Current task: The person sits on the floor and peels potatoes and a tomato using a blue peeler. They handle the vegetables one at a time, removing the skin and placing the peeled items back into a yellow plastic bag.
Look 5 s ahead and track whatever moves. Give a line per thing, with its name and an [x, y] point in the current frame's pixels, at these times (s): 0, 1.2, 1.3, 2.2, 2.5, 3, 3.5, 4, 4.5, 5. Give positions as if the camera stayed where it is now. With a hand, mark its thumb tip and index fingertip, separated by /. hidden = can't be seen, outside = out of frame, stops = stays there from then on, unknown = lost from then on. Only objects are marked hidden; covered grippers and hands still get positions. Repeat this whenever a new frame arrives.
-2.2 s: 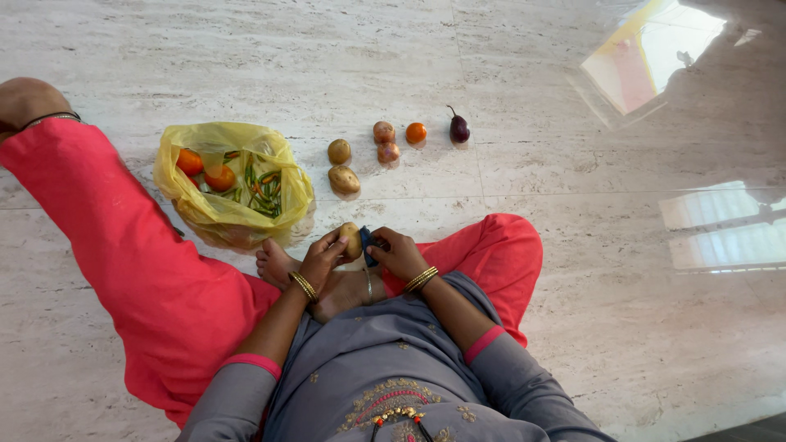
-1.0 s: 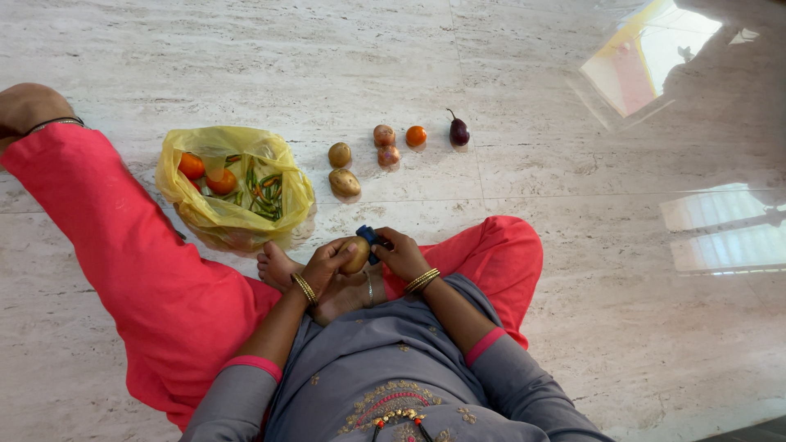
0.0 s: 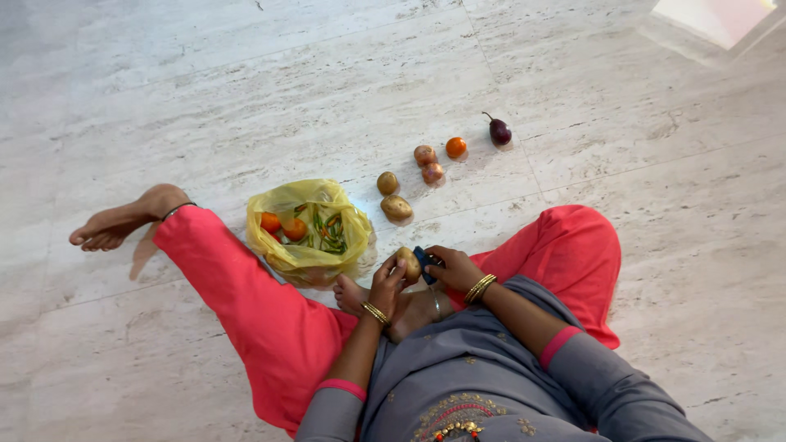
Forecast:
light brown potato: [407, 265] [423, 260] [421, 259] [419, 260] [412, 262] [422, 261] [414, 266] [403, 270] [394, 271] [415, 284]
left hand: [402, 261]/[407, 254] [412, 274]/[410, 253] [420, 271]/[416, 251] [505, 328]/[540, 262] [499, 275]/[540, 218] [476, 294]/[523, 234] [405, 278]/[393, 258] [393, 274]/[398, 267] [379, 271]/[386, 268] [407, 276]/[411, 269]
right hand: [428, 268]/[425, 254] [421, 273]/[422, 257] [420, 270]/[419, 257] [414, 273]/[420, 261] [407, 275]/[414, 263] [416, 274]/[423, 260] [413, 281]/[413, 251] [409, 279]/[410, 258] [417, 262]/[412, 253] [413, 270]/[408, 259]

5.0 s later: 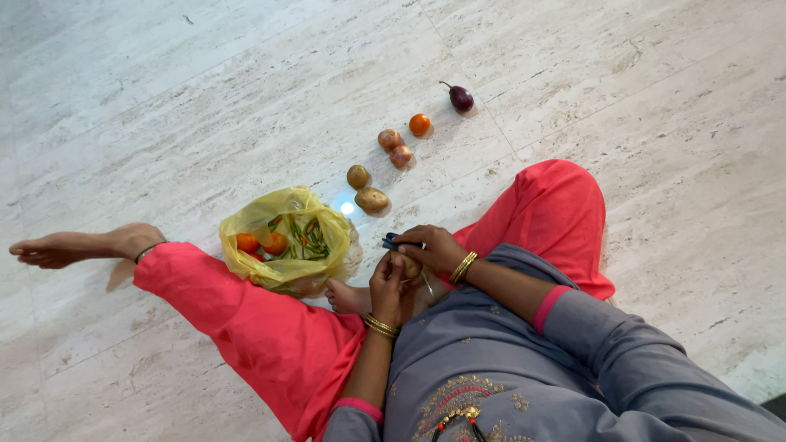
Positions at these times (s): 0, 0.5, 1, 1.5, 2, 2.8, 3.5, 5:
light brown potato: [407, 264] [388, 262] [388, 254] [404, 256] [393, 258] [400, 259] [408, 258] [404, 254]
left hand: [397, 258]/[400, 249] [377, 254]/[376, 252] [379, 252]/[380, 242] [397, 257]/[397, 245] [392, 257]/[391, 248] [394, 257]/[398, 251] [402, 260]/[400, 243] [400, 261]/[391, 243]
right hand: [401, 251]/[394, 241] [400, 263]/[388, 251] [402, 250]/[398, 235] [406, 230]/[406, 234] [403, 257]/[397, 244] [403, 248]/[398, 238] [409, 239]/[405, 237] [409, 247]/[404, 237]

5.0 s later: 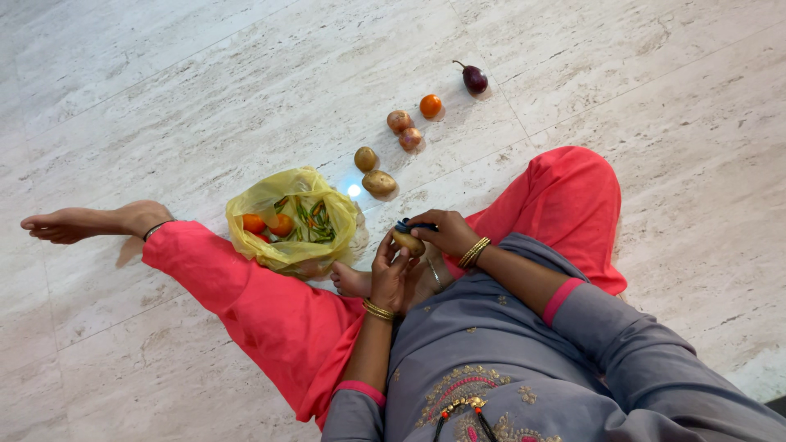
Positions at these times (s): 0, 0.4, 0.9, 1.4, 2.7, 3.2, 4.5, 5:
light brown potato: [409, 241] [384, 242] [398, 240] [402, 239] [410, 244] [397, 244] [394, 241] [387, 242]
left hand: [405, 248]/[396, 229] [381, 243]/[374, 232] [391, 241]/[389, 226] [398, 247]/[389, 226] [408, 248]/[400, 232] [400, 244]/[395, 230] [391, 242]/[389, 230] [389, 242]/[383, 230]

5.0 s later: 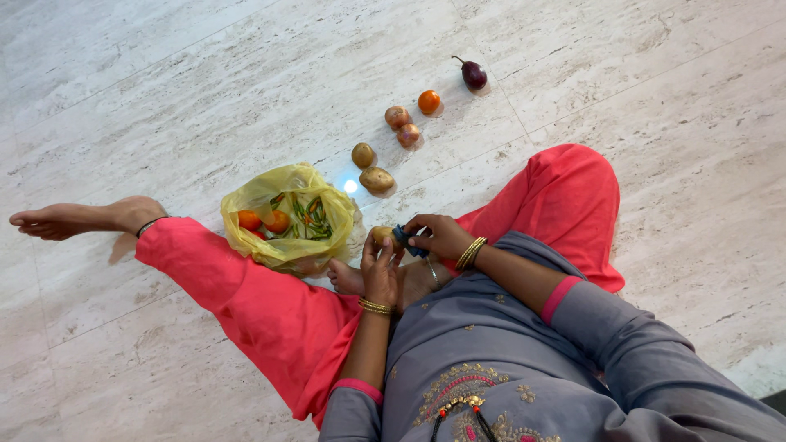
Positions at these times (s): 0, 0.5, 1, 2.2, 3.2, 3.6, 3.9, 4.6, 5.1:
light brown potato: [384, 239] [404, 241] [413, 241] [396, 221] [423, 224] [403, 222] [423, 221] stops
blue peeler: [408, 239] [414, 231] [414, 228] [420, 223] [431, 212] [417, 226] [425, 212] stops
left hand: [387, 239]/[380, 227] [398, 241]/[393, 228] [408, 244]/[407, 228] [394, 225]/[388, 210] [422, 229]/[417, 213] [407, 223]/[403, 209] [428, 228]/[421, 208] [428, 226]/[424, 209] [420, 223]/[420, 209]
right hand: [411, 242]/[406, 229] [418, 230]/[410, 224] [420, 228]/[412, 220] [428, 227]/[422, 211] [431, 210]/[426, 204] [422, 231]/[415, 215] [429, 214]/[422, 202] stops

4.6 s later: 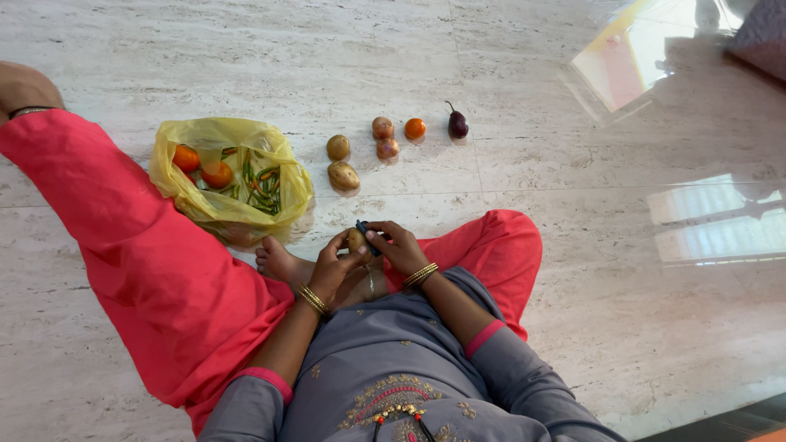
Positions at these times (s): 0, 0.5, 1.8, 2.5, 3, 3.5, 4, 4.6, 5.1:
left hand: [362, 248]/[358, 231] [357, 243]/[355, 230] [354, 239]/[350, 225] [364, 246]/[358, 229] [350, 236]/[347, 225] [353, 237]/[351, 229] [363, 246]/[361, 227] [359, 242]/[357, 229] [349, 236]/[346, 228]

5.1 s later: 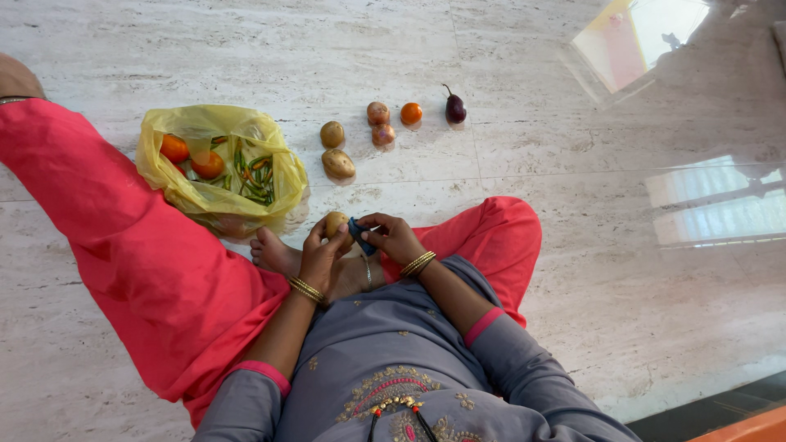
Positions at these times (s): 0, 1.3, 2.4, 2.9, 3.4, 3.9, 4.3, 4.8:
light brown potato: [338, 228] [330, 226] [353, 233] [347, 234] [324, 219] [337, 223] [332, 224] [326, 215]
blue peeler: [361, 236] [356, 240] [369, 227] [365, 234] [347, 227] [346, 218] [346, 218] [349, 225]
left hand: [343, 226]/[341, 218] [335, 225]/[333, 215] [352, 235]/[351, 217] [346, 233]/[345, 224] [327, 220]/[321, 206] [334, 223]/[332, 211] [334, 224]/[332, 216] [329, 219]/[317, 207]
right hand: [363, 237]/[358, 224] [361, 242]/[355, 227] [372, 225]/[366, 215] [368, 232]/[363, 221] [354, 233]/[348, 211] [354, 223]/[346, 204] [353, 227]/[345, 205] [356, 233]/[352, 212]

